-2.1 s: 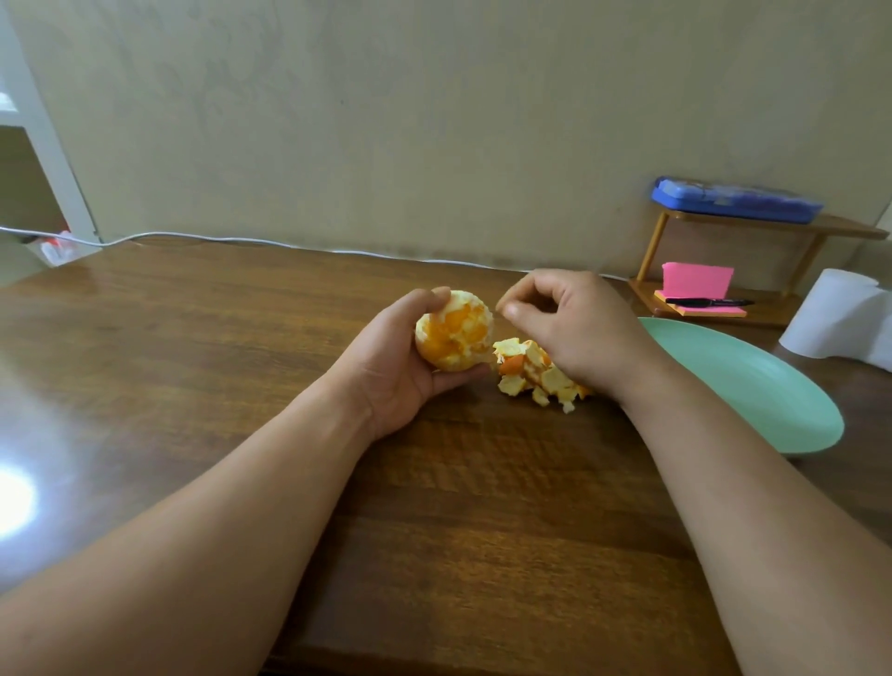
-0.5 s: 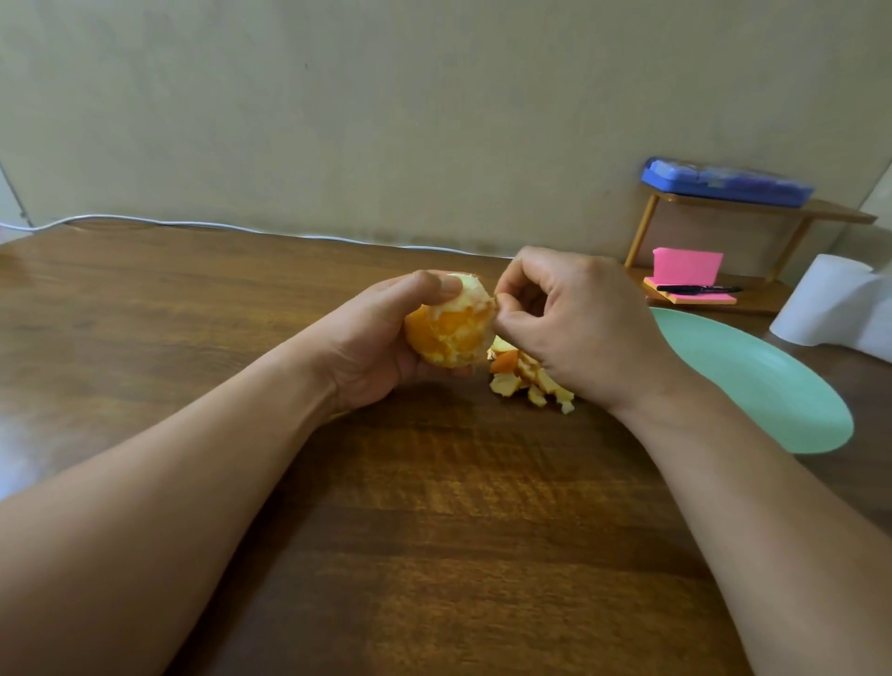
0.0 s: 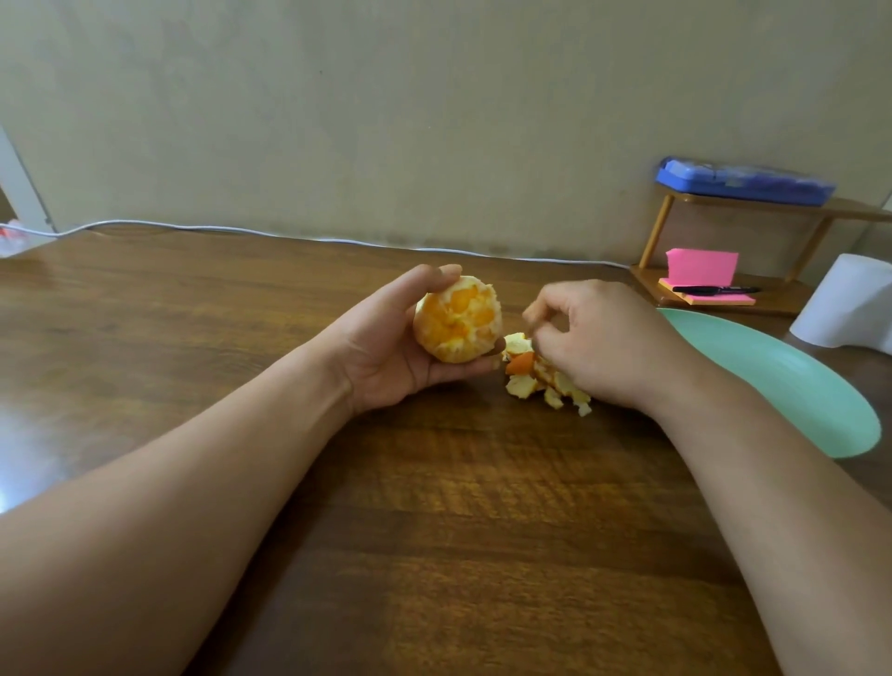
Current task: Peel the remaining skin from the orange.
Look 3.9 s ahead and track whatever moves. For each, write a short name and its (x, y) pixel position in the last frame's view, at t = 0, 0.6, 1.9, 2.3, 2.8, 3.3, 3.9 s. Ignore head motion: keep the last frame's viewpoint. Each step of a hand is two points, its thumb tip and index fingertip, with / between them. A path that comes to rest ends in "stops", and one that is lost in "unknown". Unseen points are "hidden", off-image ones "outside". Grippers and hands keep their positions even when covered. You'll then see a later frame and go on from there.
peeled orange: (459, 319) (465, 324) (471, 329) (465, 326) (463, 326) (470, 321) (503, 295)
left hand: (465, 278)/(482, 300) (473, 283)/(485, 302) (483, 296)/(492, 304) (472, 299)/(484, 301) (474, 301)/(475, 298) (484, 306)/(479, 286) (518, 356)/(489, 210)
right hand: (538, 325)/(528, 340) (532, 316)/(529, 326) (521, 305)/(523, 315) (529, 305)/(530, 335) (562, 312)/(537, 318) (529, 296)/(528, 298) (492, 333)/(501, 259)

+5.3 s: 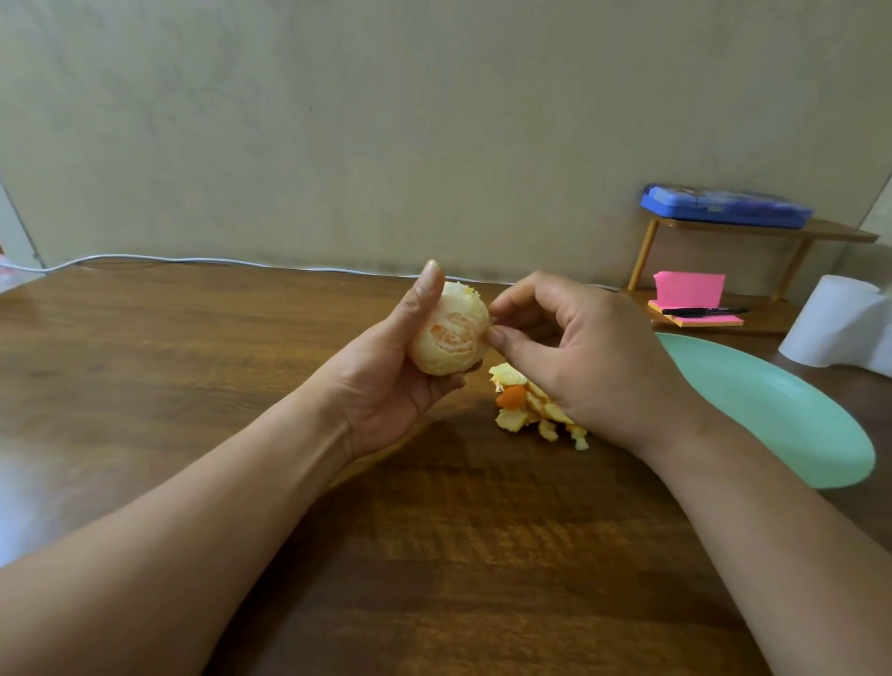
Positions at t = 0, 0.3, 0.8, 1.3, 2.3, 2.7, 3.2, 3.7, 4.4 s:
peeled orange: (449, 329) (449, 338) (461, 341) (466, 352) (455, 353) (446, 344) (448, 342) (456, 341) (460, 312)
left hand: (439, 265)/(479, 303) (447, 270)/(481, 313) (459, 287)/(482, 328) (465, 285)/(484, 346) (463, 301)/(480, 346) (449, 292)/(476, 339) (462, 286)/(480, 330) (441, 309)/(490, 338) (461, 299)/(462, 286)
right hand: (492, 333)/(492, 323) (492, 333)/(490, 328) (503, 343)/(499, 347) (506, 361)/(512, 370) (521, 345)/(523, 361) (516, 366)/(522, 371) (485, 344)/(497, 349) (505, 326)/(504, 333) (485, 348)/(498, 302)

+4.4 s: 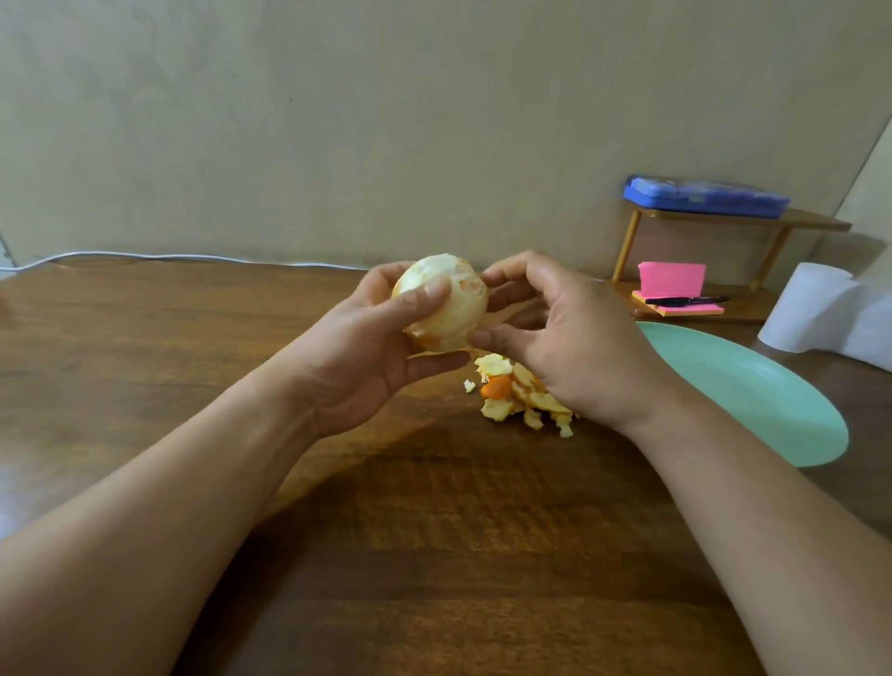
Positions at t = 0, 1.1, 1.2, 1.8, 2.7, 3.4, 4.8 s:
peeled orange: (442, 301) (451, 324) (453, 329) (449, 331) (453, 331) (450, 322) (444, 302)
left hand: (442, 287)/(444, 276) (485, 371)/(456, 289) (483, 379)/(458, 295) (483, 379)/(457, 296) (472, 381)/(455, 294) (483, 368)/(455, 282) (487, 341)/(448, 267)
right hand: (467, 337)/(480, 291) (487, 308)/(492, 317) (489, 315)/(492, 326) (496, 322)/(487, 327) (498, 338)/(511, 345) (504, 319)/(502, 328) (506, 297)/(495, 312)

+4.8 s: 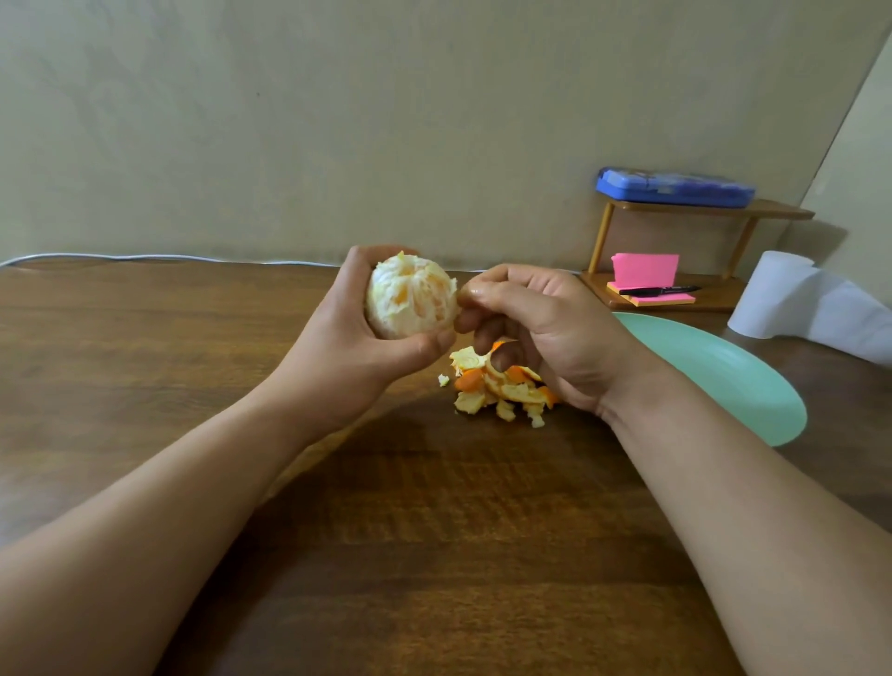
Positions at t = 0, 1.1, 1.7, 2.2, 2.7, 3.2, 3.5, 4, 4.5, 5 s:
peeled orange: (411, 297) (410, 293) (415, 305) (418, 306) (413, 320) (413, 318) (405, 316) (414, 326) stops
left hand: (454, 335)/(414, 262) (451, 331)/(411, 251) (457, 344)/(419, 272) (457, 334)/(419, 281) (463, 350)/(403, 296) (447, 341)/(391, 291) (453, 336)/(389, 292) (459, 344)/(397, 299) (456, 344)/(397, 297) (460, 352)/(395, 297)
right hand: (473, 290)/(464, 306) (474, 303)/(471, 316) (506, 335)/(473, 348) (467, 307)/(464, 322) (436, 313)/(457, 324) (440, 322)/(456, 338) (435, 315)/(451, 330) (441, 318)/(462, 339) (432, 319)/(455, 341) (460, 316)/(458, 342)

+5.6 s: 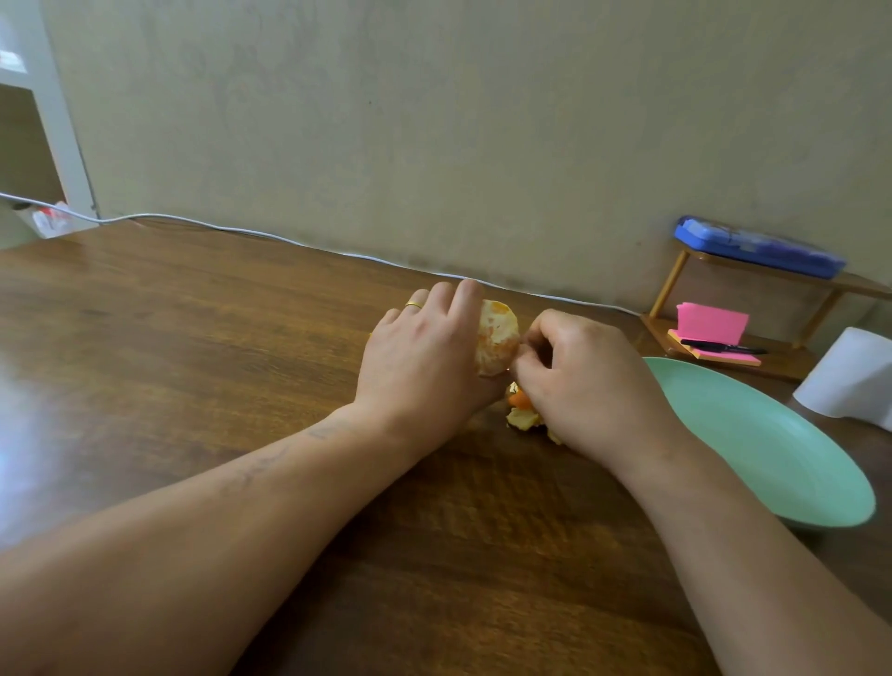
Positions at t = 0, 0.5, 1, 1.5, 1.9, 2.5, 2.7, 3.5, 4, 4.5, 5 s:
peeled orange: (495, 337) (487, 336) (483, 331) (487, 325) (478, 328) (482, 327) (487, 327) (481, 327) (490, 325) (489, 326) (481, 312)
left hand: (505, 374)/(473, 307) (519, 369)/(473, 310) (518, 370)/(471, 303) (530, 361)/(486, 299) (521, 366)/(472, 296) (513, 363)/(470, 296) (501, 366)/(469, 293) (514, 362)/(465, 301) (505, 361)/(472, 290) (523, 365)/(480, 299) (524, 350)/(493, 308)
right hand: (522, 348)/(530, 368) (523, 344)/(521, 359) (519, 334)/(518, 357) (542, 332)/(539, 353) (532, 372)/(545, 372) (506, 338)/(512, 352) (504, 340)/(506, 355) (512, 346)/(508, 354) (513, 345)/(512, 359) (524, 346)/(529, 353) (545, 340)/(541, 345)

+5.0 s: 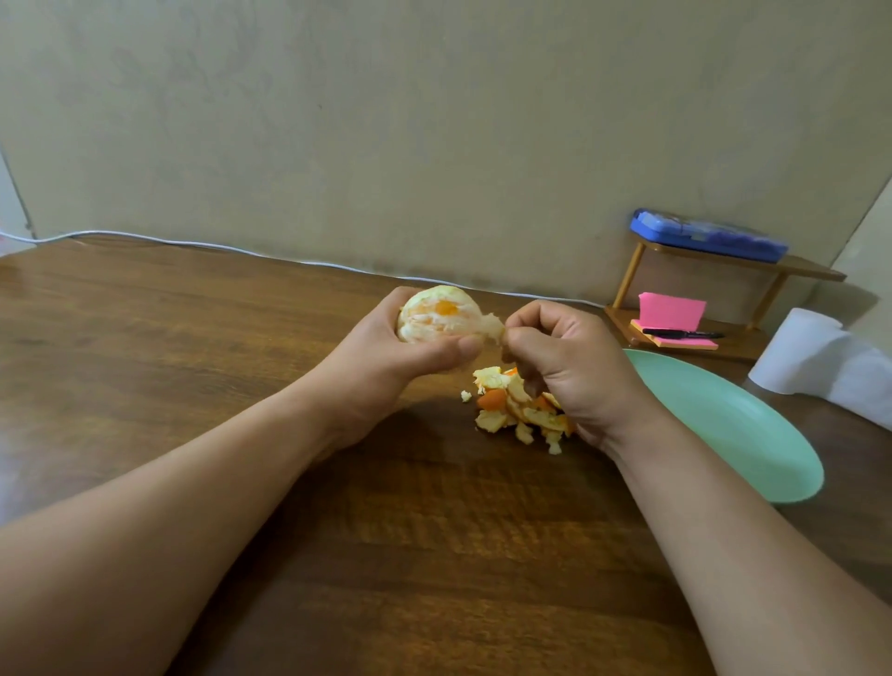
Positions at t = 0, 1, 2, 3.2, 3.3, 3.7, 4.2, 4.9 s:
left hand: (484, 354)/(453, 312) (481, 337)/(460, 315) (477, 366)/(444, 294) (476, 362)/(443, 290) (476, 351)/(440, 289) (482, 351)/(441, 291) (483, 367)/(456, 299) (488, 361)/(454, 299)
right hand: (507, 342)/(502, 347) (514, 352)/(512, 354) (487, 335)/(492, 342) (505, 342)/(499, 350) (518, 341)/(502, 347) (492, 325)/(493, 341) (500, 330)/(496, 354) (480, 330)/(492, 353)

